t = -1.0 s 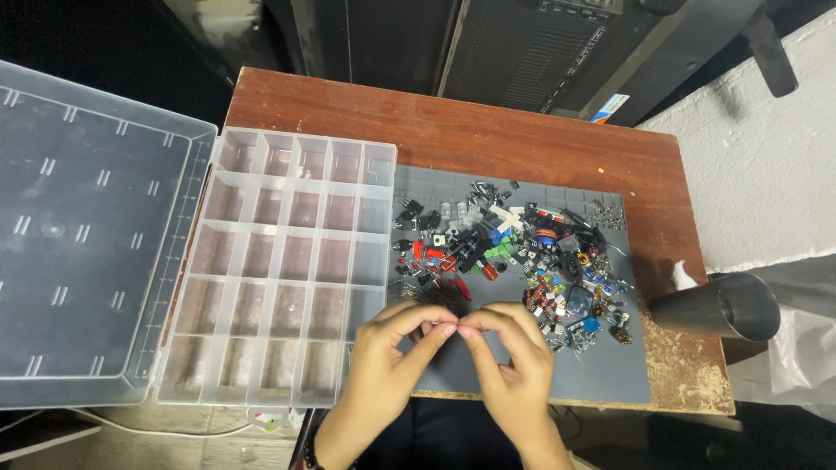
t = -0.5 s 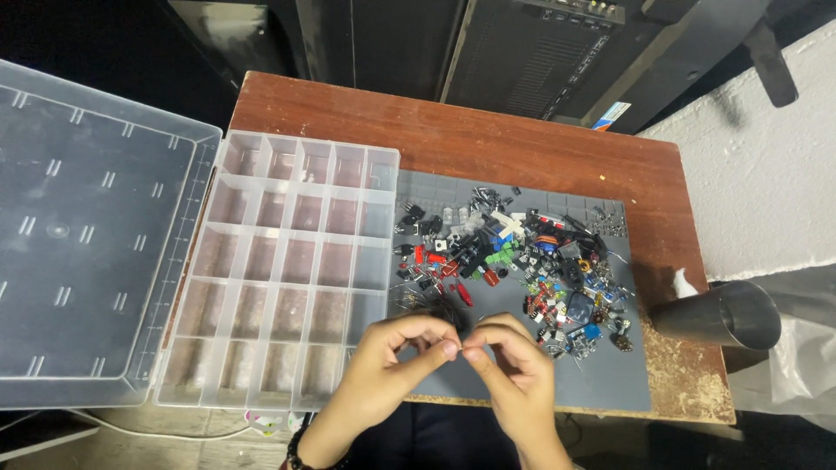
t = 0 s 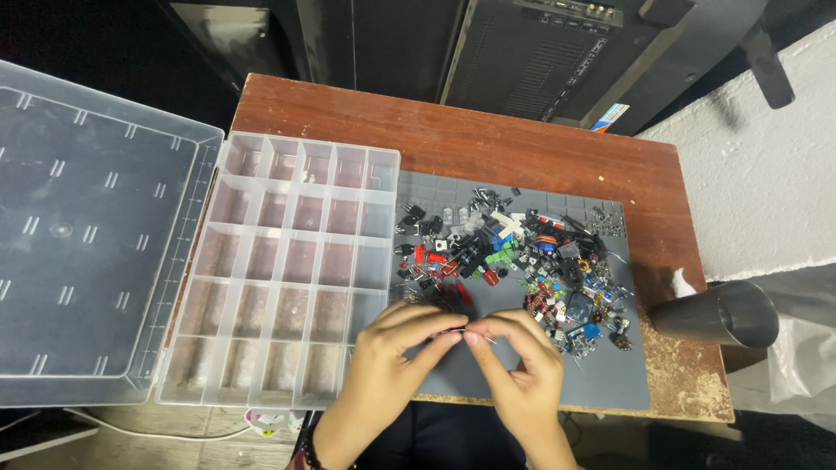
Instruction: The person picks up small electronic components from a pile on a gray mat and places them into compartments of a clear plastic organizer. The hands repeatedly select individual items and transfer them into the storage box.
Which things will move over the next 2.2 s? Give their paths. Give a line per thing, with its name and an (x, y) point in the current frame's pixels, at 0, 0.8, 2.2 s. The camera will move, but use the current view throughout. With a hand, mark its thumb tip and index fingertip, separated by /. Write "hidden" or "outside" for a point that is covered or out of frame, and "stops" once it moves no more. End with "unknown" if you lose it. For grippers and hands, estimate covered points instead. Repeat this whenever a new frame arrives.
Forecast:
left hand: (457, 337)/(462, 323) (448, 320)/(452, 304) (448, 321)/(451, 317)

